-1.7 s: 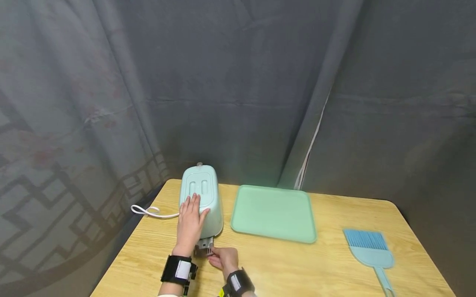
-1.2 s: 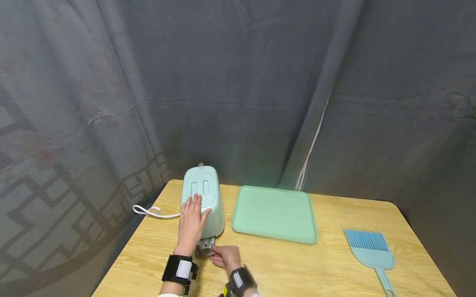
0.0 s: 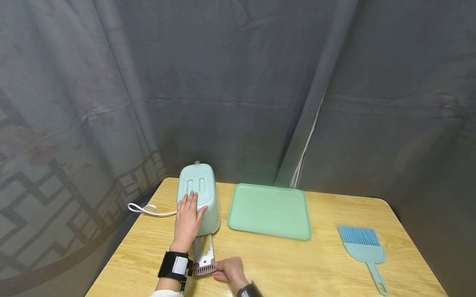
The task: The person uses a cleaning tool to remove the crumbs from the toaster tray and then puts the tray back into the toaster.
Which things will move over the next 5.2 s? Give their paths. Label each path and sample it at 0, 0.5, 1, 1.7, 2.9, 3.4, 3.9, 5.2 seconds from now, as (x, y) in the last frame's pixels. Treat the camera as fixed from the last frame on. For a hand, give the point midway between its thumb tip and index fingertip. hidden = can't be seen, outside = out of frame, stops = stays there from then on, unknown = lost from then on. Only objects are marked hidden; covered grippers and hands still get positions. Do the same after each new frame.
metal crumb tray: (204, 254) (206, 261) (212, 267) (259, 254) (268, 239) (256, 233) (253, 232) (248, 217)
light blue hand brush: (365, 252) (365, 252) (365, 252) (365, 252) (365, 252) (364, 251) hidden (273, 191)
left hand: (202, 203) (201, 202) (201, 202) (226, 232) (260, 260) (247, 255) (244, 252) (238, 221)
right hand: (215, 268) (219, 281) (228, 292) (272, 284) (311, 267) (383, 277) unknown

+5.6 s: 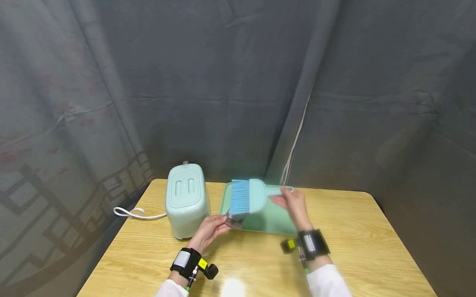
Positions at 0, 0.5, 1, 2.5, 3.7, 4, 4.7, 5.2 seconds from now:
light blue hand brush: (255, 196) (252, 199) (251, 204) (260, 203) (268, 205) (270, 205) (279, 207) (276, 202)
right hand: (283, 190) (280, 192) (278, 195) (288, 197) (297, 201) (299, 202) (307, 205) (304, 196)

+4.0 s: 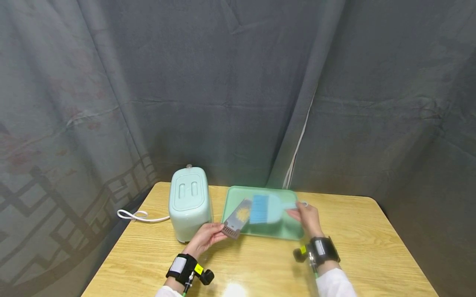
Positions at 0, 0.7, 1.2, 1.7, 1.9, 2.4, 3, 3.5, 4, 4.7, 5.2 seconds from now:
metal crumb tray: (238, 219) (238, 217) (238, 218) (229, 229) (228, 229) (232, 226) (235, 222) stops
light blue hand brush: (273, 209) (282, 210) (278, 206) (251, 214) (251, 214) (256, 213) (264, 209) (266, 208) (271, 208) (280, 209) (283, 206)
right hand: (301, 206) (309, 208) (307, 200) (276, 196) (276, 198) (284, 198) (291, 199) (295, 199) (301, 202) (309, 205) (311, 200)

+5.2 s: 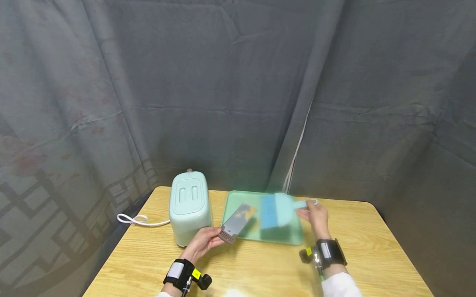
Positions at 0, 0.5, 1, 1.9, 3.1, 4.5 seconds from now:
metal crumb tray: (237, 224) (227, 234) (228, 234) (233, 227) stops
light blue hand brush: (282, 210) (249, 218) (250, 220) (262, 213) (273, 213) (279, 213)
right hand: (310, 204) (275, 200) (278, 202) (291, 202) (301, 206) (308, 208)

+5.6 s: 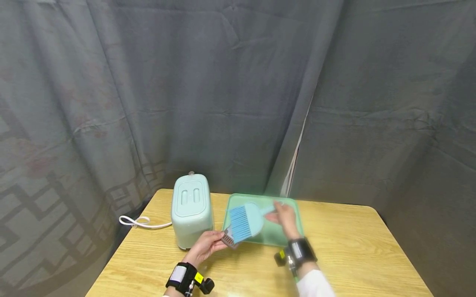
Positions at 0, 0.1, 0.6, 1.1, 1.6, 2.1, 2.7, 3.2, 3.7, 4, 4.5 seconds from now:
metal crumb tray: (229, 237) (230, 236) (233, 232) (236, 230) (237, 229) (238, 230) (236, 230) (232, 235) (228, 239) (230, 237) (233, 234)
light blue hand brush: (251, 220) (254, 219) (261, 217) (269, 216) (273, 215) (278, 216) (292, 216) (259, 214) (251, 222) (254, 221) (260, 219)
right hand: (279, 204) (281, 203) (290, 206) (298, 206) (303, 208) (307, 210) (322, 213) (286, 197) (277, 200) (282, 202) (288, 204)

